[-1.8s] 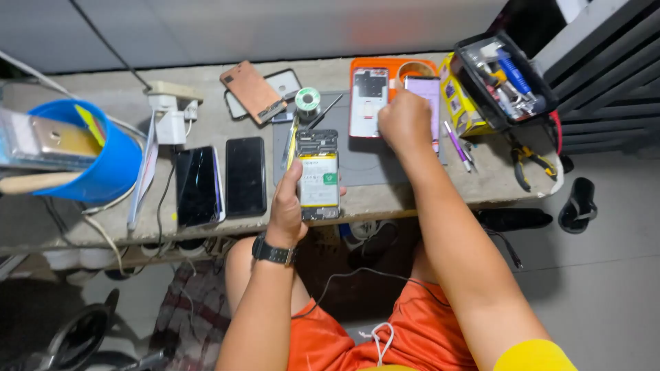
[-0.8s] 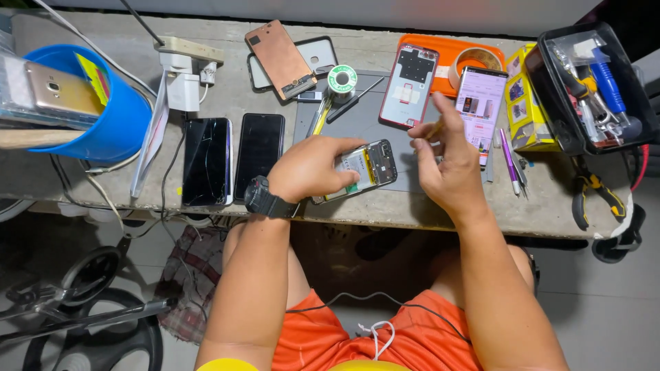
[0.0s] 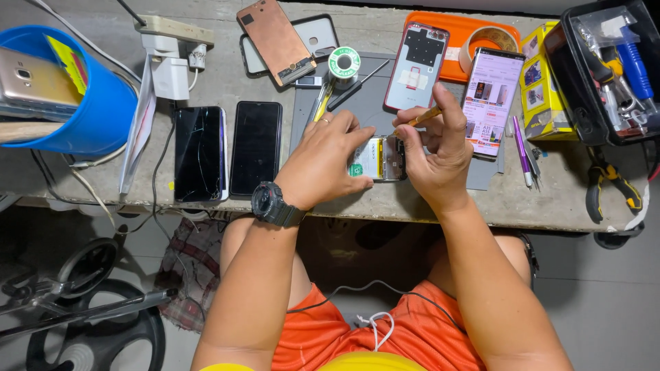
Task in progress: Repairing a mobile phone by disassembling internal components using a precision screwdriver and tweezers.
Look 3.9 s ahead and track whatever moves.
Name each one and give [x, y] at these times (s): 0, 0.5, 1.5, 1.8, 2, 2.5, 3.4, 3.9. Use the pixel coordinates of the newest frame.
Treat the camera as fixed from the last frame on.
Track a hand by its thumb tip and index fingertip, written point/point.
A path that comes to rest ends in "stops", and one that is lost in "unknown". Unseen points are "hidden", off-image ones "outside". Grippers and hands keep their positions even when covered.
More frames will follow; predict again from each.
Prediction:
gold precision screwdriver: [416, 122] [411, 122] [402, 116] [397, 117] [389, 118] [406, 111] [398, 116] [399, 116]
left hand: [367, 183]/[370, 134] [366, 180]/[367, 140] [390, 134]/[399, 97] [403, 137]/[403, 115] [389, 131]/[392, 122] [397, 133]/[404, 132] [390, 134]/[390, 125] [376, 139]/[376, 137]
right hand: [401, 126]/[440, 87] [399, 125]/[432, 87] [398, 116]/[399, 90] [392, 114]/[394, 91] [388, 117]/[389, 89] [398, 111]/[401, 79] [390, 119]/[403, 85] [397, 118]/[410, 80]

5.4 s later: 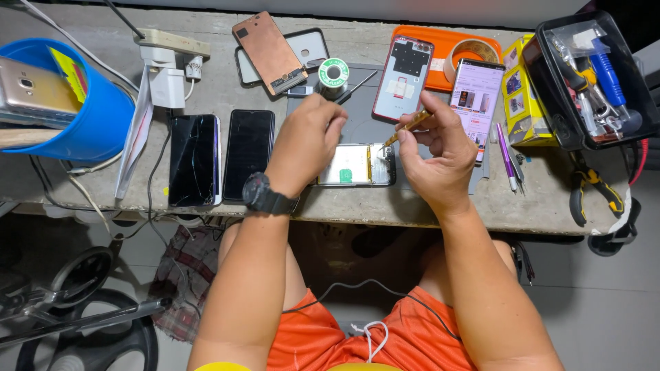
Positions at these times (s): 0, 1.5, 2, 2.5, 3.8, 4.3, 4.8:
gold precision screwdriver: [405, 129] [389, 165] [369, 177] [385, 166] [394, 164] [401, 160] [409, 156]
left hand: [339, 118]/[344, 119] [374, 174]/[382, 167] [385, 186]/[382, 183] [384, 177]/[389, 173] [362, 183]/[367, 177] [365, 182]/[367, 175] [377, 174]/[375, 174]
right hand: [403, 130]/[427, 93] [379, 167]/[380, 146] [377, 177]/[367, 168] [385, 170]/[378, 152] [381, 170]/[379, 159] [394, 166]/[394, 147] [401, 162]/[405, 141]

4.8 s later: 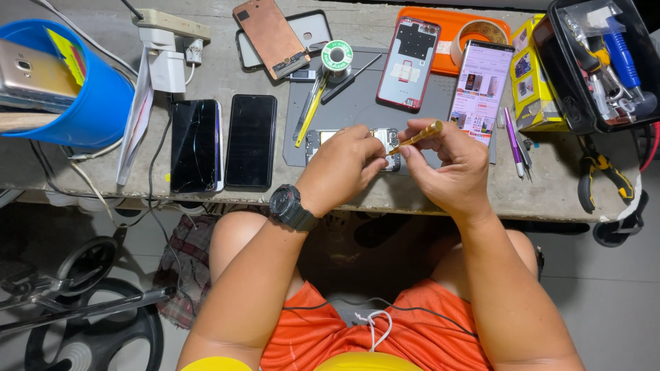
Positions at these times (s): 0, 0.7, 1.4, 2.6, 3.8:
gold precision screwdriver: [415, 139] [429, 144] [437, 144] [422, 146] [414, 139]
left hand: [381, 159]/[379, 159] [378, 146]/[388, 131] [379, 172]/[401, 121] [382, 173]/[393, 113] [382, 172]/[392, 124]
right hand: [406, 146]/[410, 123] [418, 149]/[445, 104] [430, 145]/[456, 104] [409, 148]/[415, 123] [418, 137]/[416, 105]

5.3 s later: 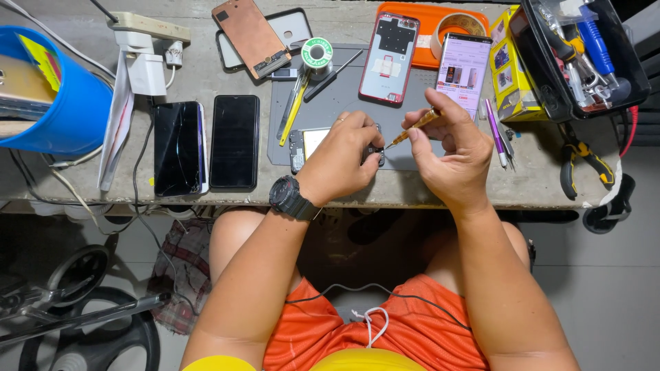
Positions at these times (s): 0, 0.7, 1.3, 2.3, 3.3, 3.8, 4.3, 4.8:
gold precision screwdriver: [410, 129] [405, 129] [343, 86] [255, 48] [371, 119] [375, 120] [376, 119] [356, 97]
metal tweezers: [289, 106] [289, 106] [289, 106] hidden [432, 154] [421, 152] [417, 150] [418, 136]
left hand: [376, 156]/[378, 148] [380, 151]/[381, 147] [325, 99]/[329, 104] [290, 80]/[269, 83] [366, 155]/[356, 138] [370, 151]/[361, 137] [369, 150]/[362, 137] [358, 128]/[350, 115]
right hand: [412, 128]/[431, 91] [405, 129]/[425, 97] [390, 129]/[416, 94] [392, 137]/[393, 123] [424, 150]/[422, 142] [404, 151]/[408, 145] [401, 149]/[404, 145] [401, 135]/[405, 131]

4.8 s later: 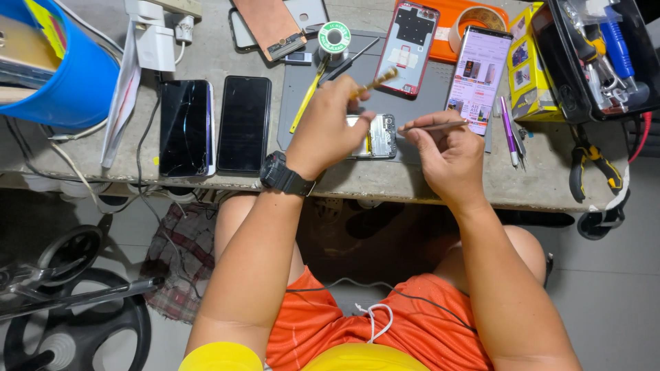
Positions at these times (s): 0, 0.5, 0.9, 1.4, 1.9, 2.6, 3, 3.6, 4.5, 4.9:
gold precision screwdriver: [369, 86] [321, 64] [321, 64] [363, 72] [359, 57] [416, 116] [428, 108] [432, 108] [409, 110] [401, 101]
metal tweezers: [433, 128] [385, 86] [391, 94] [416, 97] [422, 133] [418, 130] [416, 128] [416, 128] hidden hidden
left hand: [369, 117]/[362, 104] [331, 88]/[328, 93] [330, 87]/[328, 91] [342, 98]/[346, 96] [353, 82]/[339, 76] [395, 128]/[392, 120] [386, 159]/[387, 98] [381, 164]/[390, 99] [382, 166]/[381, 98] [381, 166]/[382, 99]
right hand: [413, 127]/[418, 123] [375, 88]/[375, 81] [378, 98]/[379, 87] [402, 101]/[406, 90] [424, 137]/[429, 136] [406, 116]/[426, 80] [432, 100]/[455, 67] [434, 102]/[458, 72] [409, 103]/[422, 73] [388, 96]/[405, 65]

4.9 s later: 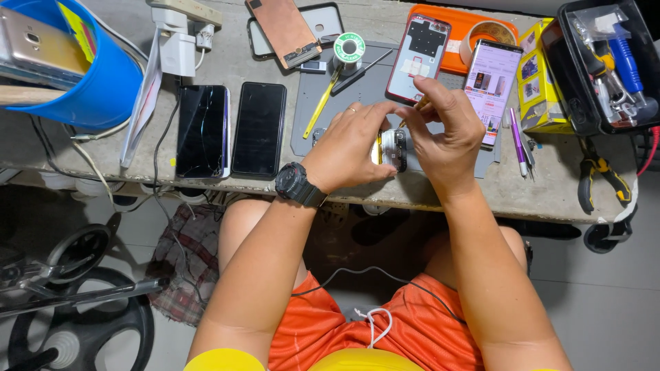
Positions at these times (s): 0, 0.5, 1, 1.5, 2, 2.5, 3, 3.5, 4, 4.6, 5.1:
gold precision screwdriver: [415, 109] [415, 107] [406, 101] [409, 102] [413, 106] [420, 102] [383, 94] [369, 90] [361, 93] [364, 89] [369, 90]
metal tweezers: hidden hidden hidden hidden hidden hidden [428, 133] [431, 130] [435, 111] [428, 122] [422, 120]
left hand: [392, 173]/[395, 108] [393, 171]/[393, 109] [390, 173]/[394, 111] [397, 120]/[407, 76] [404, 123]/[409, 83] [414, 122]/[421, 85] [403, 108]/[394, 99] [391, 98]/[380, 95] [381, 99]/[372, 97] [371, 89]/[365, 116] [375, 113]/[366, 118]
right hand: [401, 105]/[420, 75] [404, 105]/[418, 74] [399, 109]/[404, 79] [411, 103]/[403, 69] [402, 105]/[410, 74] [419, 101]/[424, 66] [437, 138]/[433, 128] [446, 143]/[436, 128] [427, 119]/[426, 111] [413, 127]/[414, 120] [409, 125]/[410, 119]

